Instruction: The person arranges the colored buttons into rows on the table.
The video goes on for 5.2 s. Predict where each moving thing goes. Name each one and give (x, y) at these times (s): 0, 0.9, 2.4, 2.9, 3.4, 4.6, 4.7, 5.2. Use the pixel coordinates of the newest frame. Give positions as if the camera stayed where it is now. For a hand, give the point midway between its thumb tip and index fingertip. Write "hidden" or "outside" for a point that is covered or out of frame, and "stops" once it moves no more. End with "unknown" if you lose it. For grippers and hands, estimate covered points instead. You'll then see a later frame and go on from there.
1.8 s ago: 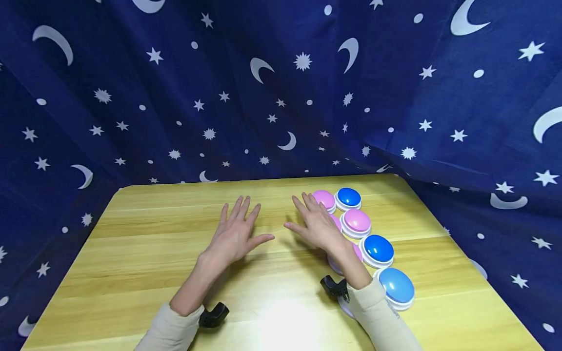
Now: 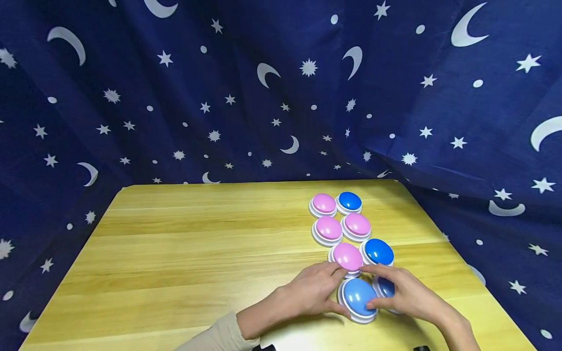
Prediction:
light blue button: (358, 298) (360, 298) (295, 238) (256, 226) (229, 225) (200, 231) stops
left hand: (357, 296) (360, 306) (297, 240) (259, 228) (232, 226) (204, 232) stops
right hand: (370, 291) (368, 302) (309, 238) (268, 227) (240, 224) (209, 228) stops

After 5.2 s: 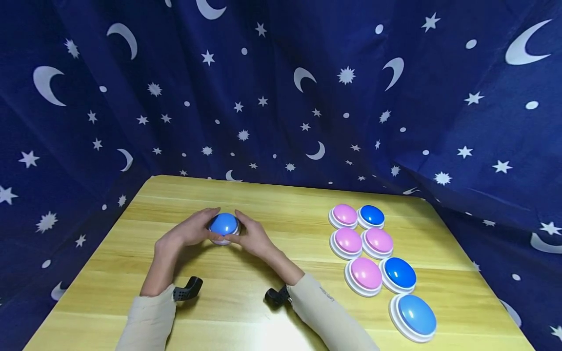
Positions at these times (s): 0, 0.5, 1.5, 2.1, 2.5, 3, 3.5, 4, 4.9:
pink button: (364, 275) (364, 275) (364, 275) (367, 275) (366, 275) (367, 275) (365, 274) (357, 267) (305, 229)
left hand: (225, 224) (258, 222) (365, 277) (364, 287) (364, 285) (366, 283) (365, 283) (358, 273) (306, 236)
right hand: (234, 224) (284, 220) (403, 268) (385, 281) (380, 277) (378, 278) (377, 278) (368, 269) (316, 230)

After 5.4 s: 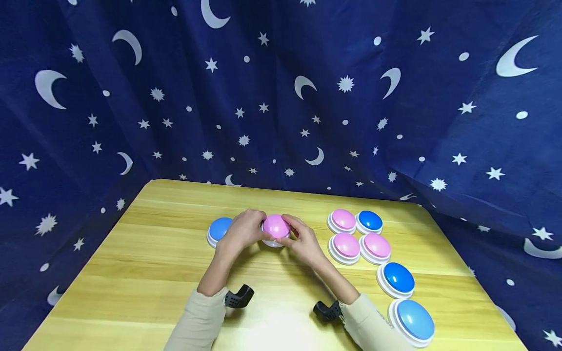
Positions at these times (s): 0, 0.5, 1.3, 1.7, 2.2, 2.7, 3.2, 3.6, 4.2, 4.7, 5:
pink button: (276, 229) (259, 233) stops
left hand: (275, 236) (257, 240) (253, 241) (253, 241) (253, 241) (262, 235) (307, 234) (356, 271) (401, 309) (412, 322) (410, 329)
right hand: (285, 230) (267, 233) (265, 234) (264, 234) (264, 235) (275, 233) (317, 235) (373, 254) (435, 310) (434, 325) (430, 325)

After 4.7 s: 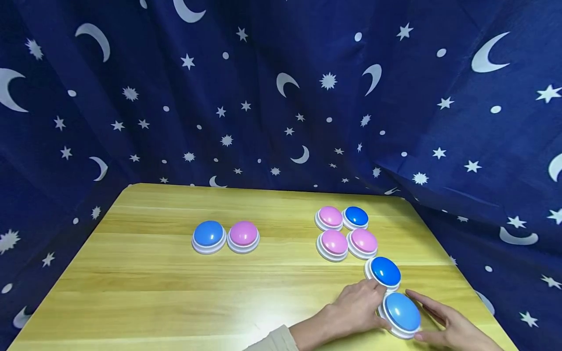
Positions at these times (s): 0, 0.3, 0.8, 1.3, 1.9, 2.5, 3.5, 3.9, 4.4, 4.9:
light blue button: (400, 314) (401, 314) (402, 314) (403, 311) (370, 276) (316, 244) (275, 234) stops
left hand: (399, 315) (398, 322) (403, 321) (405, 317) (373, 280) (318, 250) (277, 238) stops
right hand: (419, 316) (416, 316) (417, 317) (419, 313) (385, 276) (328, 246) (286, 234) stops

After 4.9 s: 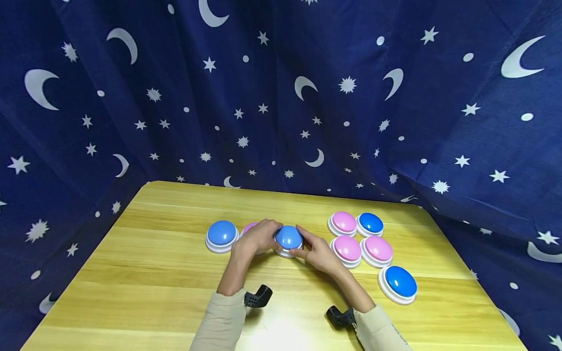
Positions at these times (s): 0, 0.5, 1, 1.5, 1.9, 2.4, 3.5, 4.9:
pink button: (346, 251) (346, 251) (346, 251) (347, 250) (348, 250) (346, 249) (320, 240) (321, 244)
left hand: (289, 245) (302, 234) (343, 254) (347, 257) (349, 256) (347, 256) (322, 248) (334, 250)
right hand: (298, 239) (315, 239) (355, 242) (357, 250) (358, 252) (357, 251) (331, 241) (342, 243)

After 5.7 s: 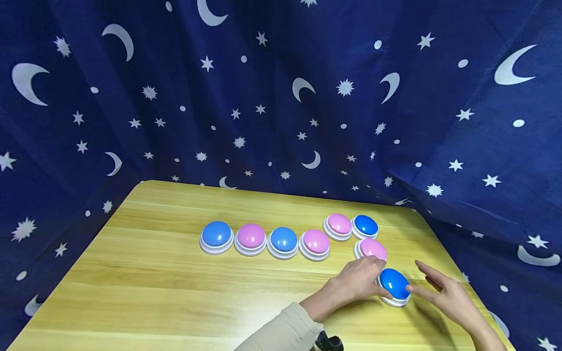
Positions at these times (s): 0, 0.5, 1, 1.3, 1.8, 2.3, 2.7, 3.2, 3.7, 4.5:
dark blue button: (394, 287) (396, 286) (395, 286) (391, 281) (352, 257) (296, 245) (250, 248) (215, 263) (207, 267) (204, 270)
left hand: (396, 289) (402, 292) (402, 293) (399, 288) (359, 263) (300, 248) (253, 249) (216, 262) (209, 269) (205, 271)
right hand: (421, 277) (414, 291) (411, 290) (407, 286) (366, 260) (309, 248) (262, 250) (224, 265) (216, 271) (214, 276)

